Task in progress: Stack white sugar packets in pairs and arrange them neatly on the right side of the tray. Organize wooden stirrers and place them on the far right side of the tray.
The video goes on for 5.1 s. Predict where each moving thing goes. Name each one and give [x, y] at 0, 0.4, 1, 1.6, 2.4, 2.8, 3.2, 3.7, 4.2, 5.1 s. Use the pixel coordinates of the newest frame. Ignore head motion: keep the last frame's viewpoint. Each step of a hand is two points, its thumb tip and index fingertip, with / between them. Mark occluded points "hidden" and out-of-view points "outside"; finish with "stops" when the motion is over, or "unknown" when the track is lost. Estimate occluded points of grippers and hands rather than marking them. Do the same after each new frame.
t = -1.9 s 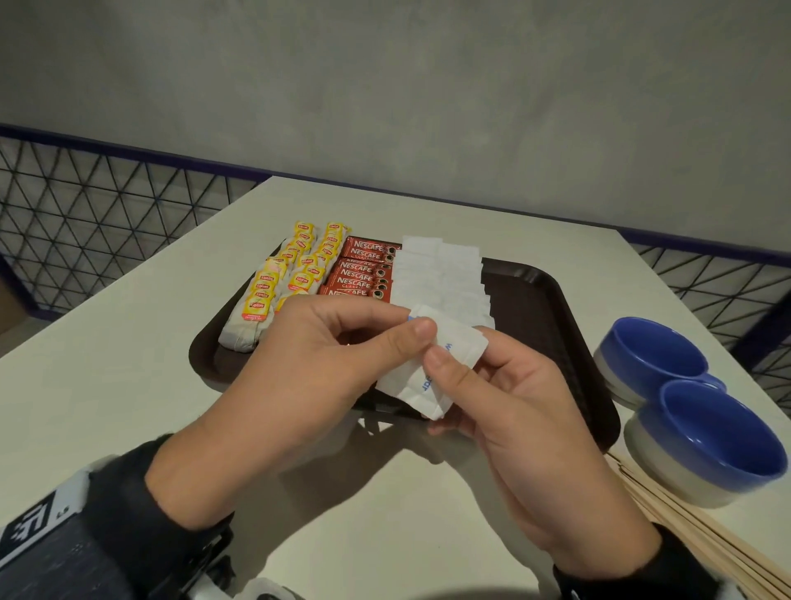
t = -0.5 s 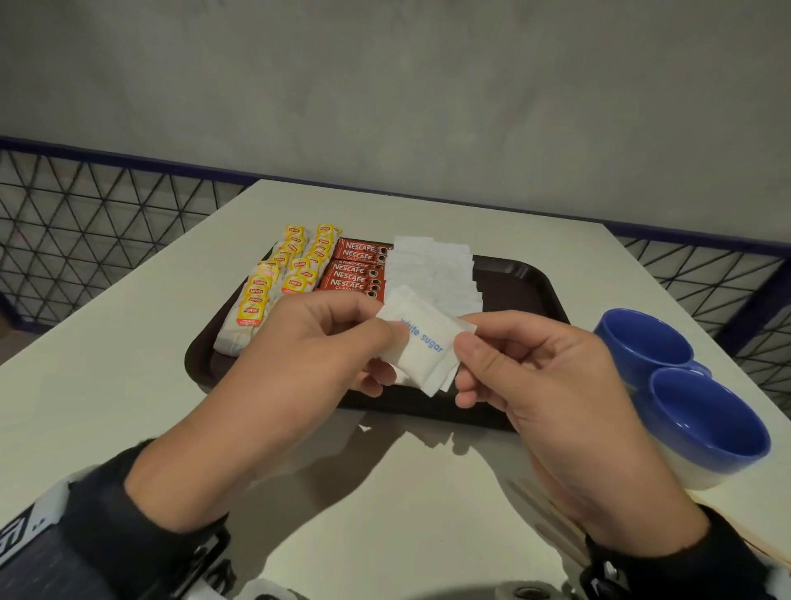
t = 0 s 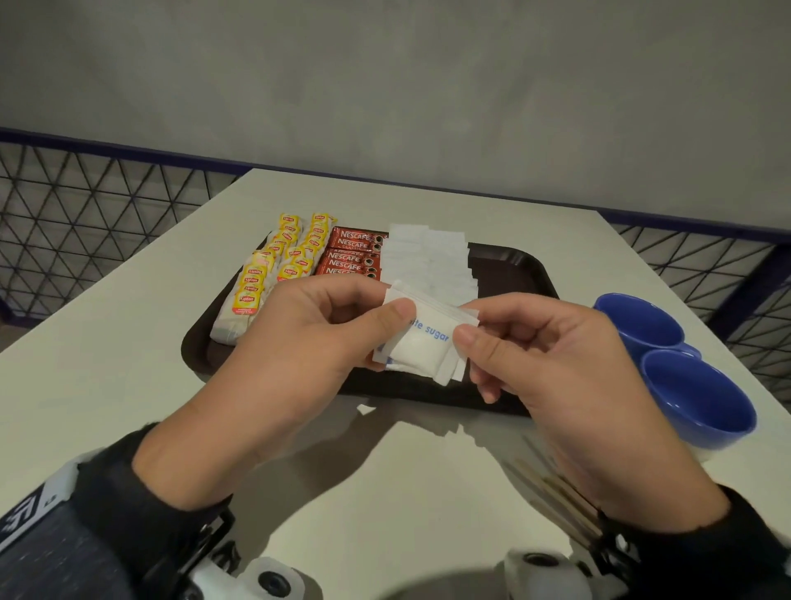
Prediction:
pair of white sugar packets: [426, 333] [429, 323] [469, 348] [471, 356] [461, 356] [460, 357] [462, 366] stops
bundle of wooden stirrers: [581, 507] [581, 507] [581, 507] [581, 507] [581, 507] [581, 507] [581, 507] [697, 560] [660, 583] [557, 544]
left hand: [408, 311]/[416, 319] [405, 311]/[412, 306] [361, 268]/[366, 269] [361, 264]/[369, 265] [365, 271]/[373, 270] [359, 275]/[368, 269] [396, 297]/[405, 292] outside/[690, 492] outside/[693, 597] outside/[538, 582]
right hand: [465, 336]/[452, 323] [458, 318]/[445, 303] [490, 351]/[485, 341] [467, 369]/[486, 310] [453, 368]/[476, 319] [461, 367]/[483, 324] [504, 375]/[518, 323] outside/[694, 504] outside/[655, 576] outside/[577, 578]

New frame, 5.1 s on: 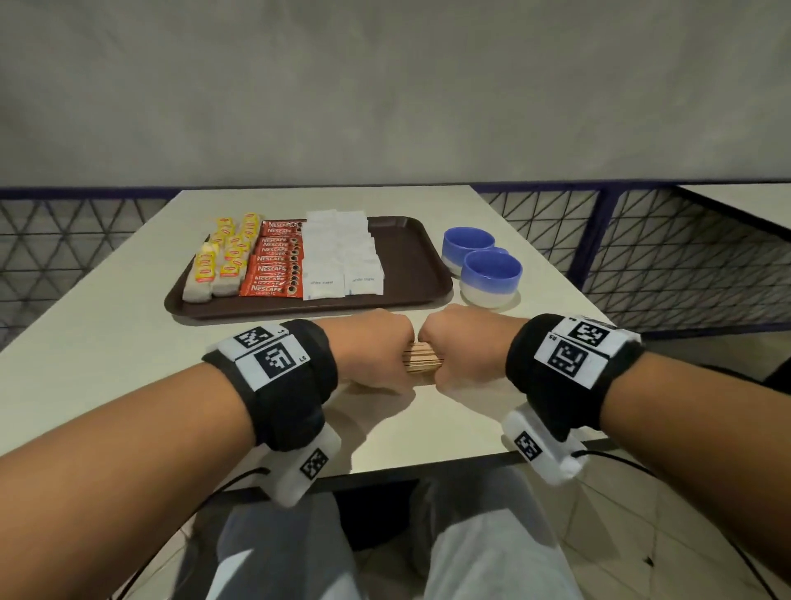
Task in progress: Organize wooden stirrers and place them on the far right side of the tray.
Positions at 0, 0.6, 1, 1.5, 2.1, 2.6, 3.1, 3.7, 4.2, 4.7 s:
bundle of wooden stirrers: [423, 359] [406, 356] [394, 355] [379, 308] [366, 311] [364, 306] [373, 291] [373, 315] [379, 285] [377, 234]
left hand: [411, 386]/[408, 370] [390, 380]/[383, 366] [382, 383]/[374, 367] [351, 323]/[351, 315] [441, 202]/[386, 244] [404, 217]/[375, 249] [416, 168]/[415, 188] [427, 221]/[395, 233] [403, 208]/[389, 223] [389, 159]/[382, 175]
right hand: [440, 373]/[429, 365] [411, 373]/[402, 370] [399, 368]/[402, 369] [359, 345]/[374, 337] [320, 323]/[336, 324] [318, 328]/[336, 335] [326, 328]/[346, 337] [329, 354]/[341, 345] [340, 316]/[347, 284] [358, 260]/[365, 242]

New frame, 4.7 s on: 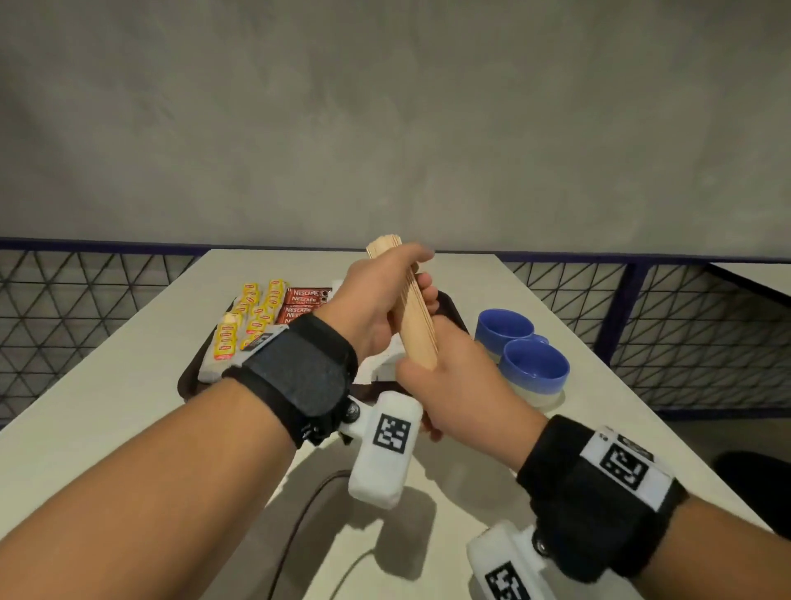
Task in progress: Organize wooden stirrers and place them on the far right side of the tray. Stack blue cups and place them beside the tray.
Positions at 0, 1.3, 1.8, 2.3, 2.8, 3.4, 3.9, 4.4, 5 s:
bundle of wooden stirrers: [414, 324] [432, 330] [437, 334] [439, 334] [431, 331] [435, 330] [433, 327] [415, 268] [415, 268]
dark brown tray: [331, 340] [331, 340] [331, 340] [331, 340] [331, 340] [331, 340] [331, 340] [348, 339] [336, 333]
left hand: [435, 253]/[426, 268] [268, 276]/[274, 269] [265, 270]/[271, 266] [266, 268]/[271, 262] [262, 265]/[269, 260] [261, 264]/[267, 261] [270, 265]/[274, 259] [243, 391]/[242, 380] [195, 379]/[189, 377]
right hand: [397, 362]/[404, 339] [408, 323]/[426, 322] [416, 319]/[418, 319] [431, 332]/[437, 329] [442, 357]/[437, 368] [446, 349]/[443, 360] [434, 350]/[419, 361] [448, 380]/[448, 386] [451, 397]/[448, 387]

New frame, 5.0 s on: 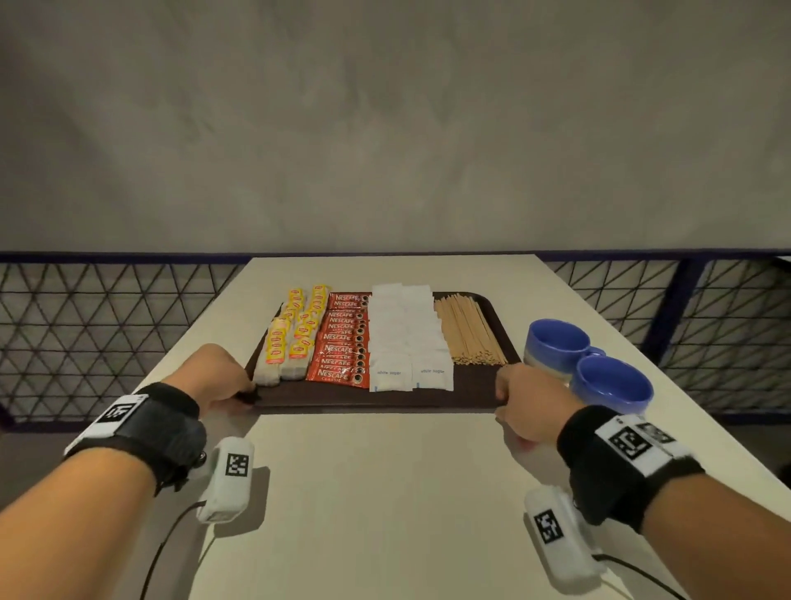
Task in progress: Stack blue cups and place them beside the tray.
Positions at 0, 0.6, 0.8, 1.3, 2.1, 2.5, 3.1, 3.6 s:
dark brown tray: [383, 346] [386, 284] [392, 280] [394, 278] [393, 276] [393, 275] [409, 273] [409, 273]
blue and white cup: [556, 348] [556, 348] [556, 348] [556, 348] [556, 348] [556, 348] [556, 348] [567, 334]
left hand: [250, 393]/[245, 391] [293, 310]/[292, 303] [301, 302]/[302, 298] [331, 307]/[341, 306] [331, 303]/[340, 302] [327, 304]/[332, 308] [526, 315]/[528, 313] [545, 347]/[550, 356]
right hand: [504, 414]/[501, 403] [467, 311]/[465, 307] [465, 302]/[465, 297] [467, 302]/[466, 295] [467, 301]/[467, 296] [466, 305]/[472, 304] [655, 353]/[627, 336] [625, 405]/[621, 405]

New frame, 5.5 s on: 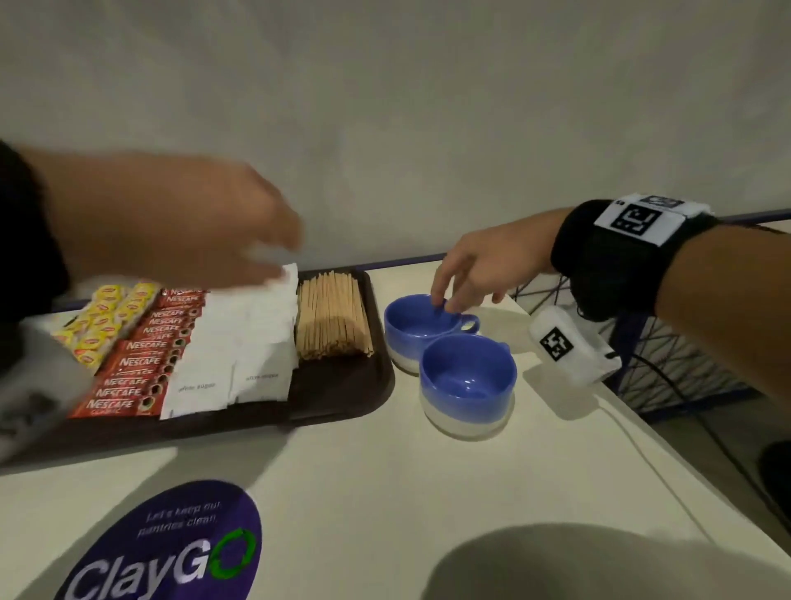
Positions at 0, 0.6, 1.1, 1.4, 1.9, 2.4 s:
blue and white cup: [421, 329] [405, 283] [394, 266] [407, 265] [399, 270] [390, 274]
blue and white cup: [467, 385] [445, 348] [425, 318] [421, 315] [417, 312] [415, 309]
left hand: [311, 339]/[310, 300] [429, 350]/[429, 346] [406, 322]/[396, 325] [407, 319]/[400, 325] [387, 308]/[410, 305] [276, 417]/[287, 415]
right hand: [448, 308]/[436, 310] [419, 297]/[422, 304] [400, 266]/[411, 279] [391, 268]/[395, 271] [389, 259]/[395, 248] [409, 296]/[393, 274]

